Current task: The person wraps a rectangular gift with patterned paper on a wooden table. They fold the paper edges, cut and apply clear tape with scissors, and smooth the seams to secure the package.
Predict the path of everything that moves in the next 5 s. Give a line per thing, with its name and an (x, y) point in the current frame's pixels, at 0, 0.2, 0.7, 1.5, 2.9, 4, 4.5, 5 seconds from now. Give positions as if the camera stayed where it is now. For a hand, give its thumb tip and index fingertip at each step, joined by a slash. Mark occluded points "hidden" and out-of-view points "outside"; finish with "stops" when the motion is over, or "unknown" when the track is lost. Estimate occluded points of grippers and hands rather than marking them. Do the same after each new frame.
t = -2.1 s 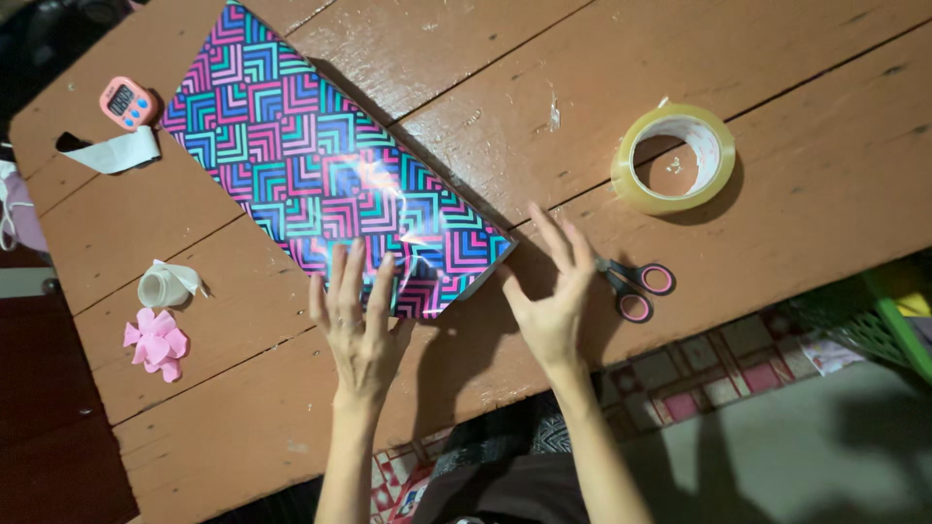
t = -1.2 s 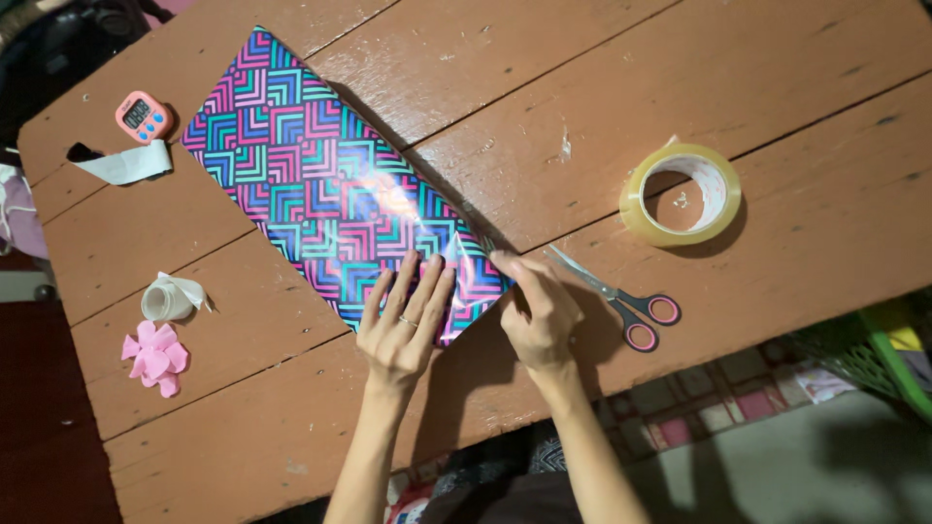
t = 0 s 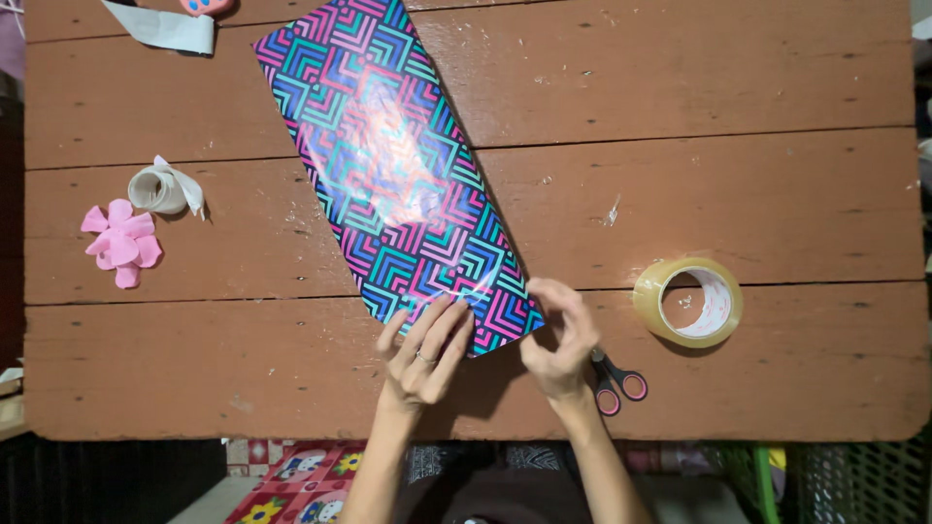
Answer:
gift box in patterned wrapping paper: (393, 167) (399, 173) (406, 169) (408, 155) (396, 176) (403, 190) (395, 187) (393, 190)
left hand: (464, 327)/(470, 314) (480, 332)/(477, 330) (480, 345)/(498, 312) (497, 311)/(470, 251) (484, 340)/(467, 316) (466, 358)/(464, 335) (464, 342)/(458, 313) (468, 346)/(460, 312)
right hand: (517, 319)/(540, 281) (515, 320)/(571, 292) (495, 327)/(558, 302) (481, 339)/(545, 275) (481, 284)/(544, 224) (481, 266)/(543, 225) (475, 266)/(546, 225) (480, 311)/(555, 239)

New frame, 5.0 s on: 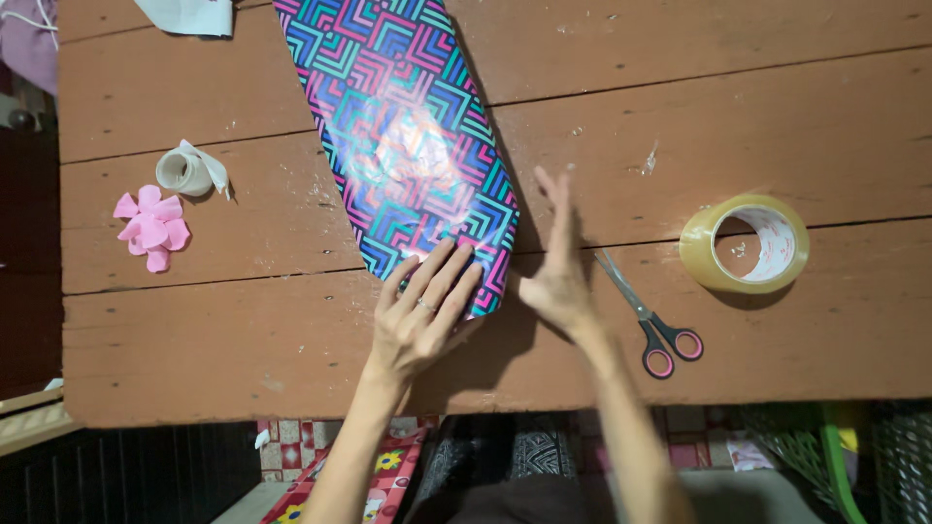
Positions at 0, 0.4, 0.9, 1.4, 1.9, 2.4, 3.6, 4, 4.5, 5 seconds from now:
gift box in patterned wrapping paper: (398, 128) (392, 119) (393, 120) (386, 111) (387, 114) (397, 112) stops
left hand: (482, 300)/(473, 260) (452, 267)/(461, 245) (436, 266)/(450, 242) (435, 251)/(406, 228) (456, 261)/(458, 232) (455, 250)/(457, 222) (443, 241)/(443, 222) stops
right hand: (492, 268)/(571, 179) (509, 222)/(477, 190) (506, 231)/(486, 213) (483, 233)/(502, 163) (474, 224)/(508, 152) (486, 274)/(537, 229) (466, 274)/(471, 268) (462, 258)/(464, 253) (470, 261)/(472, 255) (464, 253)/(465, 247)

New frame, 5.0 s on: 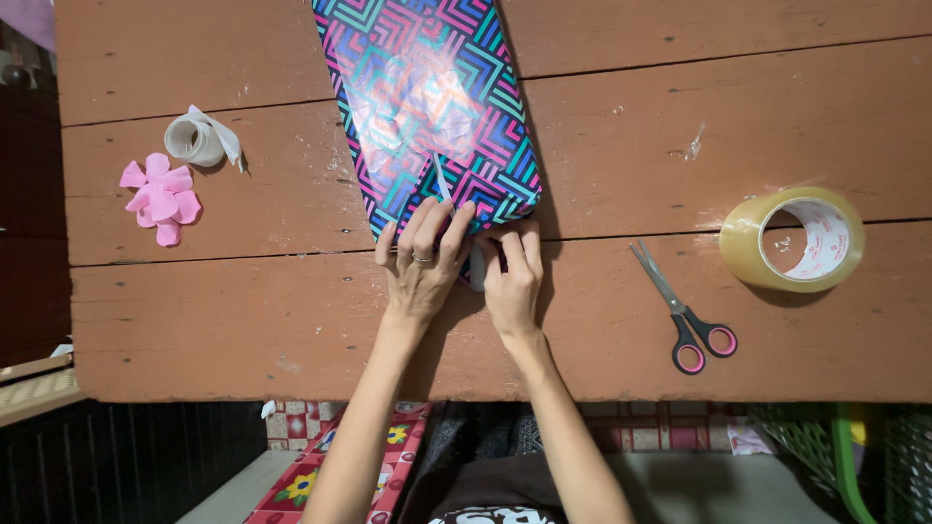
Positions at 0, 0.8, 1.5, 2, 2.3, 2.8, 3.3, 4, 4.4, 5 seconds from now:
roll of clear tape: (792, 240) (792, 240) (792, 240) (792, 240) (792, 240) (763, 237) (668, 350) (598, 348) (587, 339) (607, 324)
left hand: (465, 224)/(468, 205) (459, 228)/(468, 206) (470, 225)/(467, 206) (465, 230)/(455, 216) (460, 249)/(463, 247) (670, 343)/(653, 310) (589, 289)/(608, 289) (553, 298)/(537, 297) (547, 302)/(542, 295) (572, 316)/(570, 288)
right hand: (486, 239)/(487, 233) (475, 237)/(489, 230) (485, 230)/(505, 225) (545, 269)/(554, 262) (762, 299)/(792, 292) (786, 254)/(827, 226) (669, 360)/(714, 321) (603, 377)/(625, 336) (588, 377)/(625, 329) (601, 336)/(611, 326)

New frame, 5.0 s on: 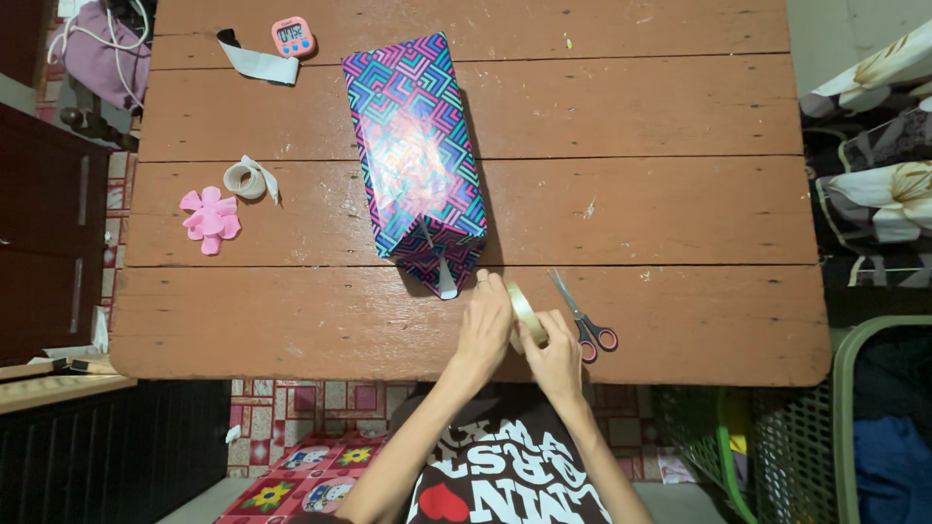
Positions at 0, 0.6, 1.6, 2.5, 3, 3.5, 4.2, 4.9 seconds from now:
roll of clear tape: (524, 314) (527, 320) (525, 318) (527, 312) (535, 313) (533, 314) (582, 282) (627, 250)
black and pink scissors: (581, 319) (585, 317) (522, 388) (494, 348) (503, 328) (530, 339) (606, 294) (563, 283)
left hand: (500, 308)/(498, 286) (497, 297)/(495, 290) (493, 309)/(492, 302) (490, 312)/(487, 305) (495, 318)/(493, 310) (486, 314)/(485, 308) (472, 316)/(471, 303) (508, 316)/(512, 300)
right hand: (519, 322)/(528, 318) (581, 339)/(595, 317) (511, 422)/(506, 411) (471, 370)/(484, 369) (483, 355)/(487, 353) (503, 370)/(508, 355) (582, 303)/(602, 286) (530, 297)/(546, 277)

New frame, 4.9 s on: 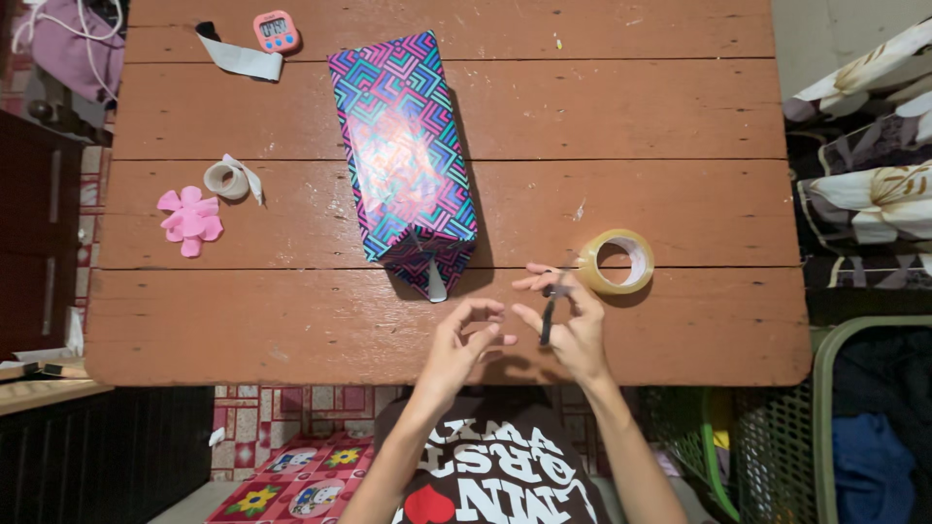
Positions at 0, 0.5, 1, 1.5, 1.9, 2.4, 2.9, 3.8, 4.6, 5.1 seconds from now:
black and pink scissors: (552, 295) (541, 308) (531, 301) (533, 371) (525, 376) (518, 376) (518, 377) (543, 322) stops
left hand: (495, 326)/(499, 310) (496, 324)/(481, 283) (503, 344)/(509, 309) (472, 342)/(489, 310) (481, 356)/(499, 335) (480, 361)/(495, 340) (464, 360)/(480, 302) (431, 349)/(411, 302) (414, 345)/(376, 297) (374, 264)/(337, 247)
right hand: (518, 308)/(534, 289) (519, 309)/(531, 295) (520, 308)/(534, 283) (530, 425)/(535, 388) (524, 426)/(530, 392) (518, 423)/(529, 395) (527, 427)/(536, 393) (481, 346)/(473, 327) (459, 360)/(460, 354) (453, 138)/(490, 86)

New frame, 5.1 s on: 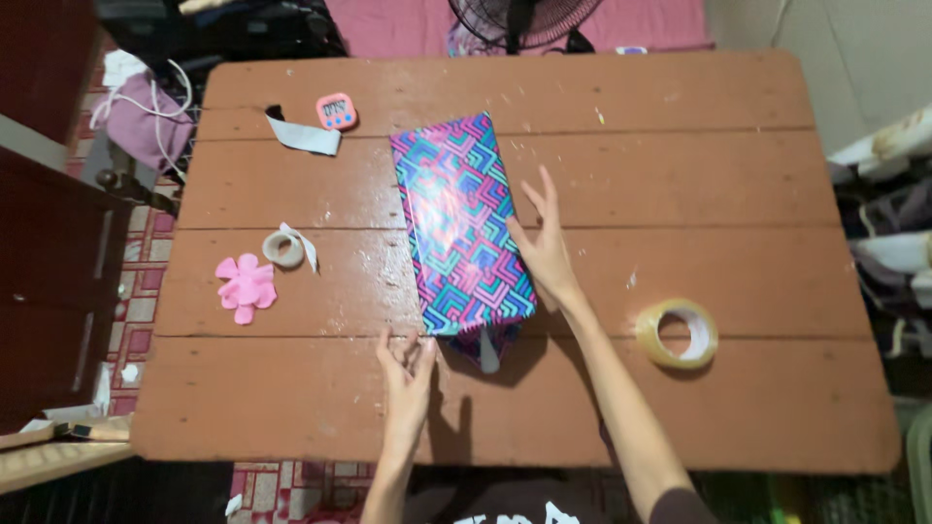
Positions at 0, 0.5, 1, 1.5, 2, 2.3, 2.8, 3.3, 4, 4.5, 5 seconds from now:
gift box in patterned wrapping paper: (463, 230) (449, 241) (422, 301) (425, 310) (429, 314) (463, 300) (491, 260) (490, 248) (479, 238) stops
left hand: (429, 344)/(390, 323) (411, 339)/(393, 346) (301, 340)/(278, 334) (293, 342)/(277, 333) (310, 362)/(298, 344) (369, 376)/(348, 358) (442, 385)/(391, 349) (472, 362)/(457, 313) (482, 365)/(450, 336) (477, 356)/(449, 308) (488, 369)/(512, 365)
right hand: (511, 224)/(547, 176) (458, 146)/(468, 88) (535, 255)/(556, 224) (546, 260)/(551, 239) (530, 279)/(577, 249) (543, 203)/(592, 169) (557, 236)/(608, 202) (520, 408)/(573, 384) (514, 379)/(570, 362) (523, 351)/(575, 304) (535, 344)/(587, 319)

